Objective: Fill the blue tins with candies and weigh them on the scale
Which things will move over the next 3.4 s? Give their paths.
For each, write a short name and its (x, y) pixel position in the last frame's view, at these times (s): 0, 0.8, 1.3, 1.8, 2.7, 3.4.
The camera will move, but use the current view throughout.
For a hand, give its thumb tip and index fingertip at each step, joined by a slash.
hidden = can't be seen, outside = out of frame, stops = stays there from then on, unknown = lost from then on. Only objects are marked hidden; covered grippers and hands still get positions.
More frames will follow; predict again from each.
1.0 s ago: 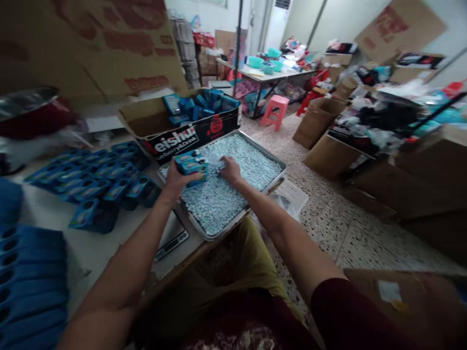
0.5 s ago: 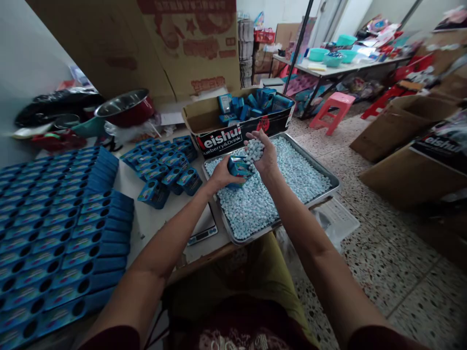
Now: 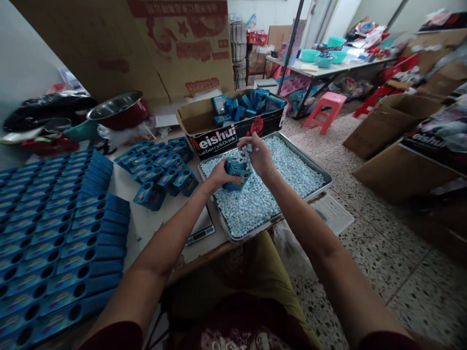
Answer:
pair of blue tins: (236, 172) (227, 170) (229, 165) (233, 163) (235, 170) (225, 177)
left hand: (243, 179)/(234, 161) (231, 182)/(226, 164) (236, 177)/(225, 160) (236, 173)/(224, 157) (240, 184)/(234, 162) (228, 192)/(228, 167)
right hand: (254, 129)/(240, 140) (242, 169)/(247, 166) (237, 124)/(234, 138) unknown

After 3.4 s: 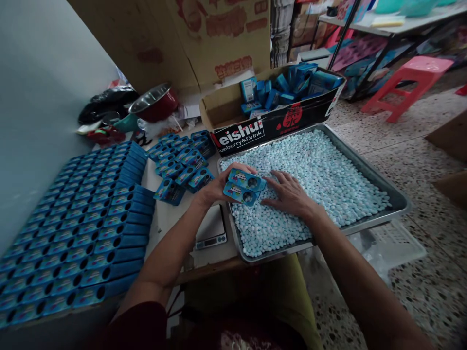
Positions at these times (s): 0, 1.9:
pair of blue tins: (243, 187) (262, 182)
left hand: (244, 206)/(248, 174) (261, 198)/(253, 172)

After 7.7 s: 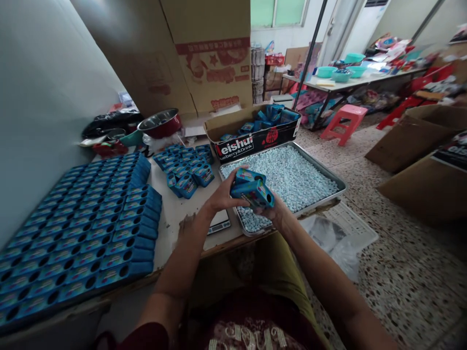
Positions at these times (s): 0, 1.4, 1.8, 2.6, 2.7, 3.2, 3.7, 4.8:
blue tin: (250, 191) hidden (226, 177) (253, 159) (252, 161) (261, 167) (257, 167) (248, 167)
blue tin: (249, 180) hidden (229, 173) (255, 153) (253, 155) (263, 162) (259, 161) (249, 160)
right hand: (256, 177)/(252, 190) (245, 217)/(243, 214) (242, 211)/(239, 212) unknown

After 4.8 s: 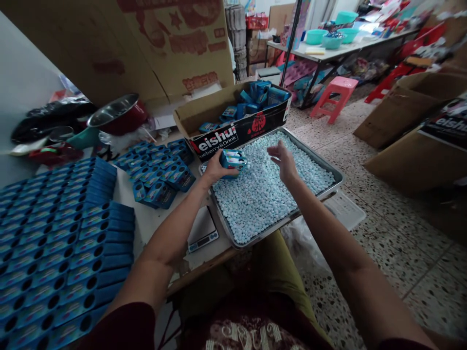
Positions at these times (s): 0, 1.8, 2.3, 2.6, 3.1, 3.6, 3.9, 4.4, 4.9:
blue tin: (232, 163) (235, 173) (231, 165) (231, 171) (231, 169) (229, 163) (233, 172) (222, 181) (221, 171)
blue tin: (233, 156) (239, 165) (231, 157) (231, 164) (233, 162) (229, 155) (232, 161) (226, 168) (232, 160)
left hand: (238, 174)/(229, 156) (243, 178)/(237, 158) (237, 173)/(226, 157) (238, 180)/(227, 164) (237, 181)/(227, 163) (239, 172)/(226, 156) (239, 183)/(228, 159) (227, 189)/(223, 164) (229, 178)/(219, 167)

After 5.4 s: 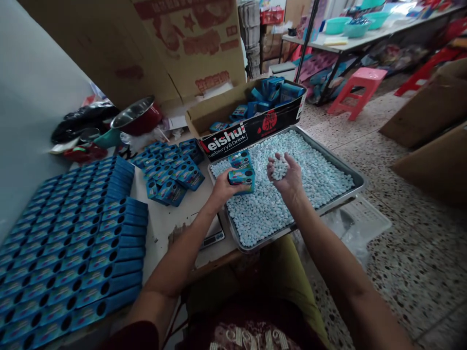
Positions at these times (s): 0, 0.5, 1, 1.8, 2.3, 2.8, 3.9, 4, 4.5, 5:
blue tin: (242, 179) (252, 178) (244, 182) (246, 179) (237, 182) (226, 178) stops
blue tin: (240, 160) (240, 160) (240, 160) (240, 160) (240, 160) (240, 160) (269, 167) (269, 167) (269, 168) (270, 164)
left hand: (252, 188)/(241, 176) (258, 189)/(252, 174) (252, 191)/(244, 178) (254, 189)/(246, 176) (243, 189)/(234, 176) (231, 182)/(221, 167) (270, 170)/(274, 161) (270, 170)/(273, 161) (272, 170)/(269, 163) (267, 172)/(273, 159)
right hand: (282, 151)/(279, 155) (280, 136)/(276, 146) (295, 149)/(289, 157) (266, 136)/(259, 153) (289, 152)/(289, 155) (252, 193)/(253, 180) (290, 126)/(293, 134) (288, 126)/(293, 135) (305, 144)/(305, 147) (302, 150)/(301, 155)

